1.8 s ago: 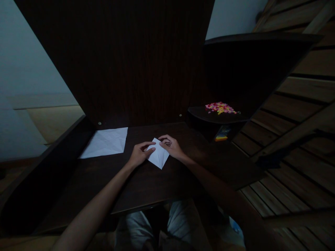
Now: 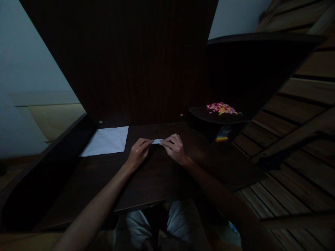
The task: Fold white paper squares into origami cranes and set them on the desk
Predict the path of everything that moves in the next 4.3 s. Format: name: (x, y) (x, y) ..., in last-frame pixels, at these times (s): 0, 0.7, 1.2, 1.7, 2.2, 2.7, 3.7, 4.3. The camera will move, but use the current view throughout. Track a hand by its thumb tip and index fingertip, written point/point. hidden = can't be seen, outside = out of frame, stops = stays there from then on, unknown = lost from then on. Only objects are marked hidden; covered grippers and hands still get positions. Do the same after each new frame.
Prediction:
folded white origami paper: (158, 142) (158, 145) (158, 153) (155, 151) (157, 149) (161, 148) (157, 152) (157, 151)
left hand: (152, 146)/(155, 143) (153, 145)/(152, 139) (154, 144)/(154, 145) (150, 141)/(150, 143) (151, 147)/(151, 143) (154, 153)/(155, 144) (152, 161)/(152, 151) (149, 152)/(151, 150)
right hand: (162, 144)/(158, 144) (164, 141)/(161, 139) (161, 143)/(162, 146) (161, 147)/(162, 145) (162, 142)/(162, 142) (165, 142)/(164, 139) (163, 159)/(159, 148) (163, 158)/(158, 148)

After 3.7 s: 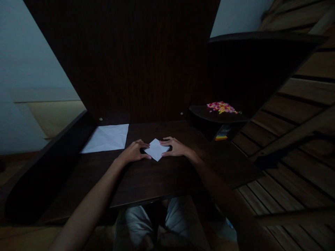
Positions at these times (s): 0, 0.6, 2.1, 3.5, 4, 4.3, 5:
left hand: (151, 159)/(152, 149) (149, 149)/(151, 148) (149, 143)/(148, 141) (149, 145)/(151, 140) (152, 145)/(152, 138) (153, 146)/(151, 135) (154, 149)/(156, 144)
right hand: (163, 156)/(158, 145) (162, 155)/(158, 146) (160, 143)/(157, 136) (157, 150)/(155, 143) (157, 151)/(155, 141) (158, 149)/(155, 141) (157, 155)/(155, 137)

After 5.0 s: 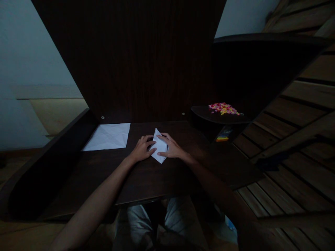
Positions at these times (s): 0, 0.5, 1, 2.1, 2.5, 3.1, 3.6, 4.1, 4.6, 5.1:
left hand: (156, 149)/(157, 143) (156, 150)/(157, 139) (156, 151)/(159, 143) (156, 152)/(155, 135) (156, 152)/(155, 143) (155, 151)/(153, 143) (155, 149)/(155, 139) (157, 152)/(158, 146) (161, 159)/(158, 144) (160, 166)/(161, 144)
right hand: (159, 155)/(156, 136) (159, 154)/(156, 139) (163, 144)/(164, 127) (165, 142)/(161, 140) (166, 143)/(160, 140) (161, 147)/(157, 146) (161, 148)/(157, 147) (161, 148)/(156, 144) (160, 145)/(155, 139) (159, 143)/(155, 138)

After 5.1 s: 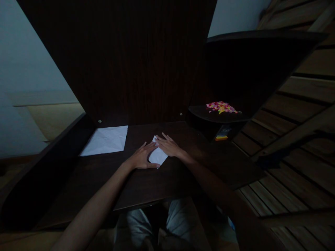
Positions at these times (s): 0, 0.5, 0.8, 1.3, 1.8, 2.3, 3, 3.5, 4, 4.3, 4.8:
folded white origami paper: (158, 153) (157, 152) (157, 152) (157, 151) (157, 152) (155, 147) (154, 147) (153, 146) stops
left hand: (159, 168)/(159, 145) (156, 157)/(156, 144) (154, 154)/(156, 144) (154, 154)/(151, 142) (152, 148)/(150, 147) (151, 144)/(145, 142) (150, 145)/(146, 140) (149, 145)/(148, 144) (151, 146)/(154, 141) (145, 144)/(150, 145) (150, 144)/(152, 139)
right hand: (157, 145)/(154, 140) (157, 152)/(157, 139) (159, 163)/(157, 140) (159, 151)/(159, 136) (160, 147)/(161, 134) (159, 144)/(162, 138) (159, 146)/(159, 143) (160, 146)/(156, 142) (158, 145)/(155, 135) (157, 150)/(153, 139) (158, 145)/(157, 135)

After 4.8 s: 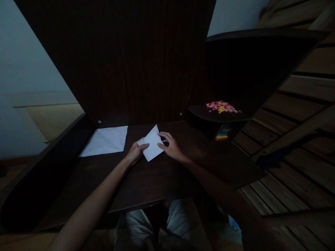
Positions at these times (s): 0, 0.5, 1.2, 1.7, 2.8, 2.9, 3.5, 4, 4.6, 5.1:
folded white origami paper: (152, 144) (156, 146) (157, 149) stops
left hand: (150, 145)/(152, 139) (151, 145)/(150, 140) (155, 159)/(155, 147) (153, 159)/(153, 150) (149, 149)/(151, 143) (149, 147)/(150, 142) (149, 147)/(148, 142) (150, 145)/(150, 142) (146, 148)/(149, 143) (147, 150)/(150, 144)
right hand: (158, 145)/(157, 135) (161, 142)/(160, 137) (161, 150)/(157, 146) (164, 155)/(157, 146) (161, 153)/(156, 144) (160, 153)/(156, 143) (158, 151)/(156, 140) (158, 151)/(155, 147) (157, 153)/(155, 147) (157, 154)/(155, 148)

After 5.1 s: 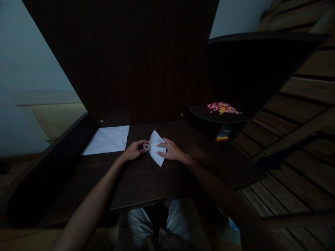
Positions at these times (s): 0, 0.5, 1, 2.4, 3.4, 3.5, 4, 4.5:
left hand: (148, 150)/(151, 144) (152, 151)/(151, 144) (153, 151)/(152, 141) (152, 150)/(151, 139) (154, 153)/(160, 148) (154, 153)/(160, 148) (152, 152)/(156, 143) (152, 152)/(154, 142)
right hand: (158, 153)/(156, 147) (158, 154)/(156, 147) (157, 154)/(156, 146) (163, 149)/(161, 140) (161, 143)/(158, 141) (161, 142)/(158, 140) (168, 140)/(163, 136) (161, 148)/(158, 142)

